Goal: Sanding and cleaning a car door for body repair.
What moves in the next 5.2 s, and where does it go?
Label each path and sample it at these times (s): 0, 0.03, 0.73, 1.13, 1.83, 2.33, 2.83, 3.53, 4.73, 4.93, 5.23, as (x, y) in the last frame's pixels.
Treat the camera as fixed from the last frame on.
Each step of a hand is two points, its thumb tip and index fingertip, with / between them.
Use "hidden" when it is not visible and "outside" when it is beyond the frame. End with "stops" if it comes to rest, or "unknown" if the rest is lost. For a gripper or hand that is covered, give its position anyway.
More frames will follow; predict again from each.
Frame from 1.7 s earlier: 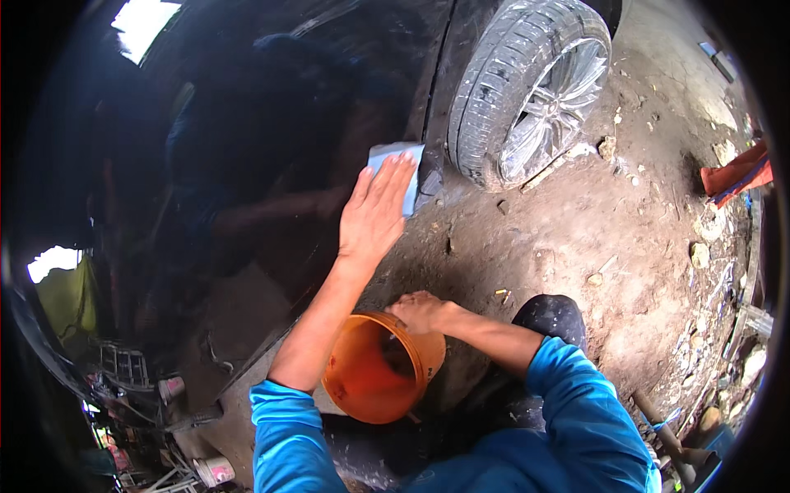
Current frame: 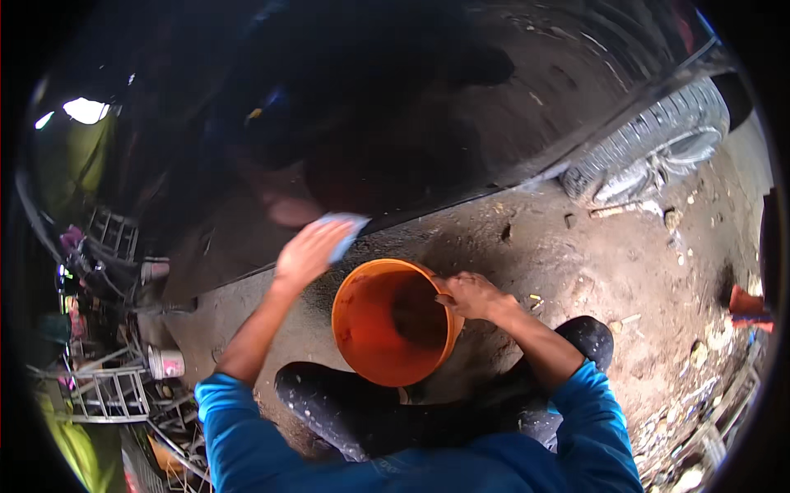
light blue folded sandpaper: (342, 233) (306, 248) (261, 285) (270, 239) (223, 260) (203, 249) (119, 240) (136, 255) (156, 188) (60, 91) (95, 97)
orange plastic bucket: (395, 322) (392, 322) (387, 325) (394, 322) (387, 326) (391, 325) (392, 321) (387, 326) (393, 319) (392, 321) (380, 328)
left hand: (349, 241)/(374, 215) (314, 258)/(331, 231) (278, 291)/(256, 275) (273, 224)/(248, 242) (247, 234)/(204, 247) (231, 222)/(177, 236) (135, 220)/(105, 236) (151, 230)/(113, 238) (190, 156)/(124, 150) unknown
right hand: (436, 299)/(435, 279) (437, 298)/(438, 280) (429, 273)/(431, 260) (446, 267)/(445, 254) (433, 267)/(432, 257) (440, 267)/(439, 257) (438, 266)/(437, 252) (432, 266)/(433, 255) (432, 268)/(433, 258) (431, 272)/(434, 255) (457, 286)/(455, 254)

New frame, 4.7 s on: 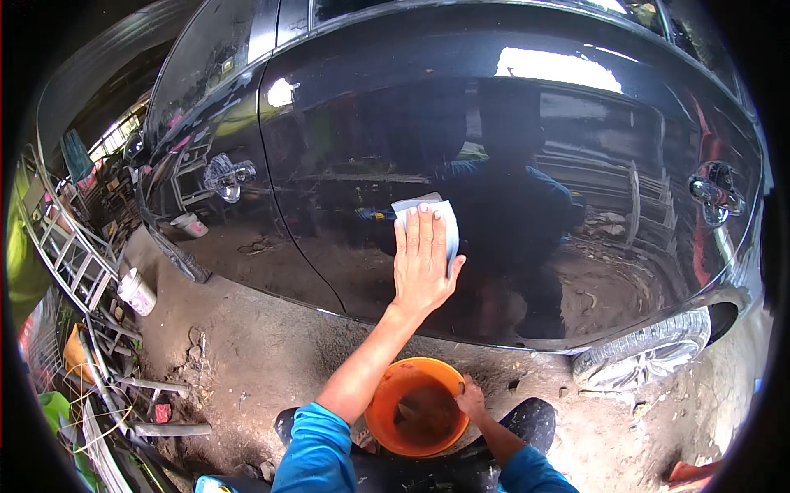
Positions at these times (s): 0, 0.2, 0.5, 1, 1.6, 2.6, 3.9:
light blue folded sandpaper: (427, 229) (430, 88) (446, 136) (450, 127) (472, 160) (577, 133) (645, 195)
left hand: (460, 235)/(435, 191) (480, 137)/(443, 85) (489, 175)/(452, 124) (497, 173)/(463, 121) (513, 185)/(481, 131) (598, 189)/(589, 133) (649, 224)/(675, 193)
right hand: (461, 385)/(464, 379) (459, 387)/(466, 377) (484, 401)/(493, 380) (529, 417)/(541, 400) (528, 412)/(538, 400) (525, 416)/(536, 406) (540, 419)/(546, 413)

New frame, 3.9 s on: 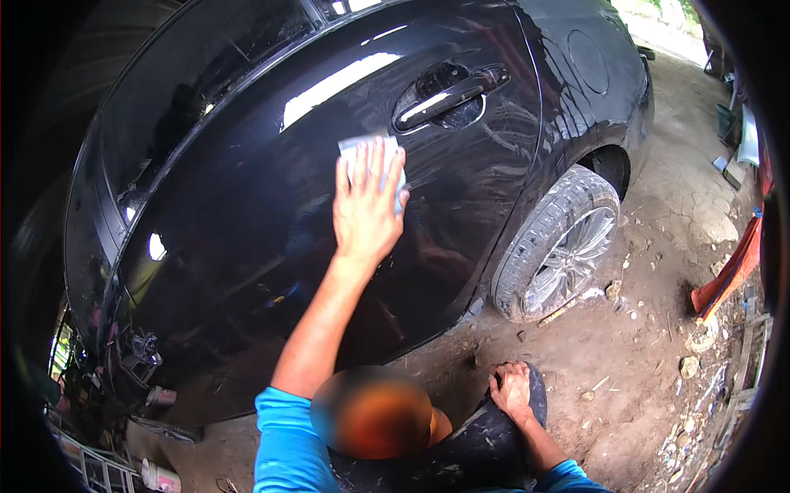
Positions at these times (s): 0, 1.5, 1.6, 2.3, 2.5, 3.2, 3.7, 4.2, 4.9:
light blue folded sandpaper: (373, 169) (362, 130) (365, 141) (386, 163) (380, 89) (429, 20) (507, 6) (543, 72) (534, 89)
left hand: (402, 183)/(399, 140) (248, 248)/(234, 214) (248, 249)/(233, 216) (258, 240)/(242, 208) (257, 240)/(241, 207) (257, 241)/(240, 210) (258, 240)/(241, 208) (249, 246)/(235, 214) (247, 242)/(233, 211)
right hand: (492, 378)/(496, 369) (390, 177)/(374, 121) (393, 189)/(378, 132) (403, 194)/(396, 140) (385, 144)/(392, 92) (408, 42)/(450, 29) (513, 12)/(535, 16) (519, 91)/(530, 64) (504, 108)/(515, 79)

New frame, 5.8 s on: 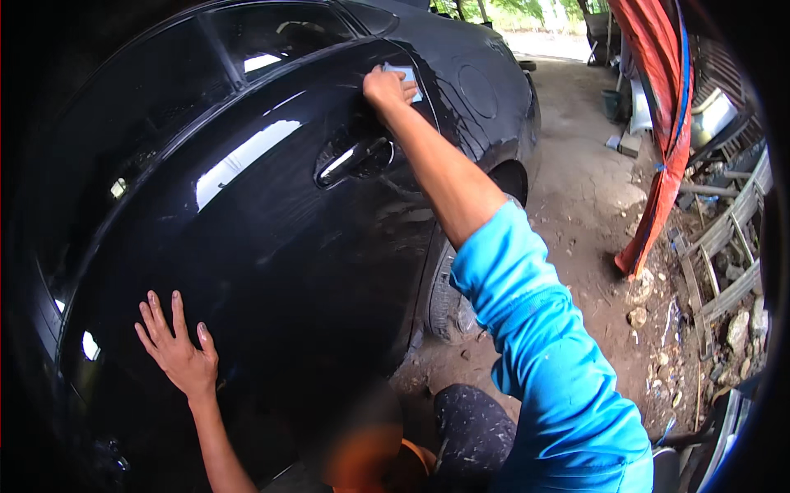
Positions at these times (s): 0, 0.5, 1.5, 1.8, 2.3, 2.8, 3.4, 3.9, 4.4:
light blue folded sandpaper: (401, 84) (251, 122) (342, 325) (368, 371) (380, 456) (285, 492) (346, 321) (426, 174) (396, 174)
left hand: (176, 339)/(156, 309) (186, 338)/(164, 308) (182, 333)/(160, 308) (343, 418)/(303, 380) (382, 480)/(367, 474) outside/(258, 492) (180, 423)/(151, 413) (173, 373)/(140, 357) unknown
right hand: (330, 81)/(364, 85) (254, 136)/(246, 113) (370, 301)/(350, 301) (397, 348)/(373, 344) (384, 437)/(365, 435) (253, 482)/(261, 492) (333, 349)/(333, 313) (390, 200)/(410, 173) (374, 205)/(386, 173)

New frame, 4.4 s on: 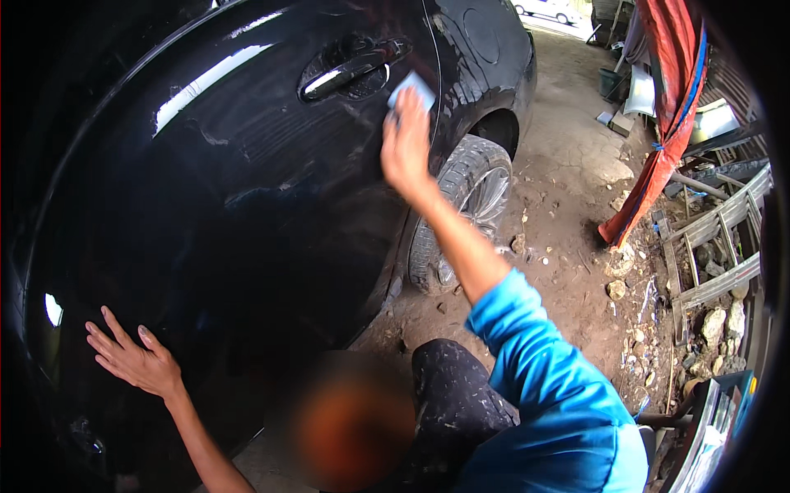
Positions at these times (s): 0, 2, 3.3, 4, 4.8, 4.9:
light blue folded sandpaper: (412, 97) (309, 184) (282, 93) (233, 280) (156, 303) (177, 302)
right hand: (383, 129)/(401, 96) (299, 228)/(256, 203) (274, 139)/(274, 91) (251, 300)/(202, 288) (196, 322)/(147, 315) (208, 324)/(158, 319)

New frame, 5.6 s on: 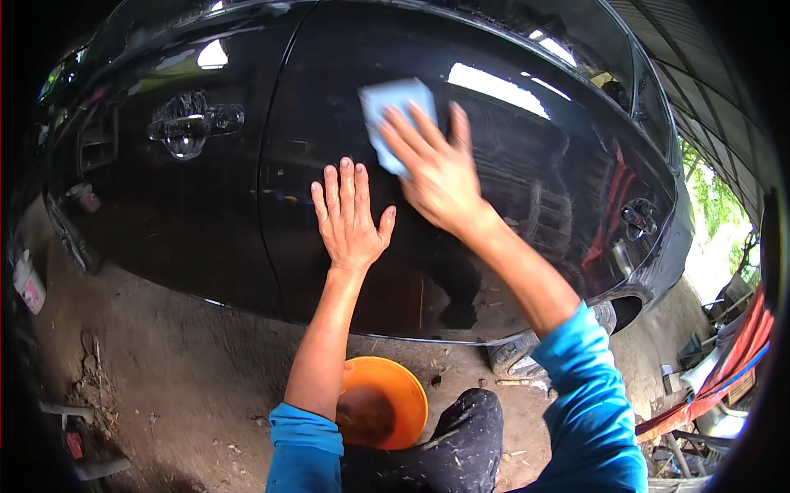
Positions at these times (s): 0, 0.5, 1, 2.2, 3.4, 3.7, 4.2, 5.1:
light blue folded sandpaper: (399, 121) (403, 139) (417, 152) (427, 16) (515, 224) (357, 139) (318, 155) (393, 199)
left hand: (391, 202)/(358, 162) (391, 205)/(357, 166) (394, 204)/(362, 167) (399, 206)/(368, 167) (374, 232)/(350, 200) (363, 240)/(338, 208) (365, 238)/(334, 208) (364, 238)/(321, 207)
right hand: (421, 176)/(401, 130) (419, 190)/(395, 146) (431, 190)/(403, 148) (412, 49)/(411, 14) (495, 249)/(481, 212) (391, 189)/(358, 150) (355, 197)/(320, 167) (426, 243)/(396, 214)

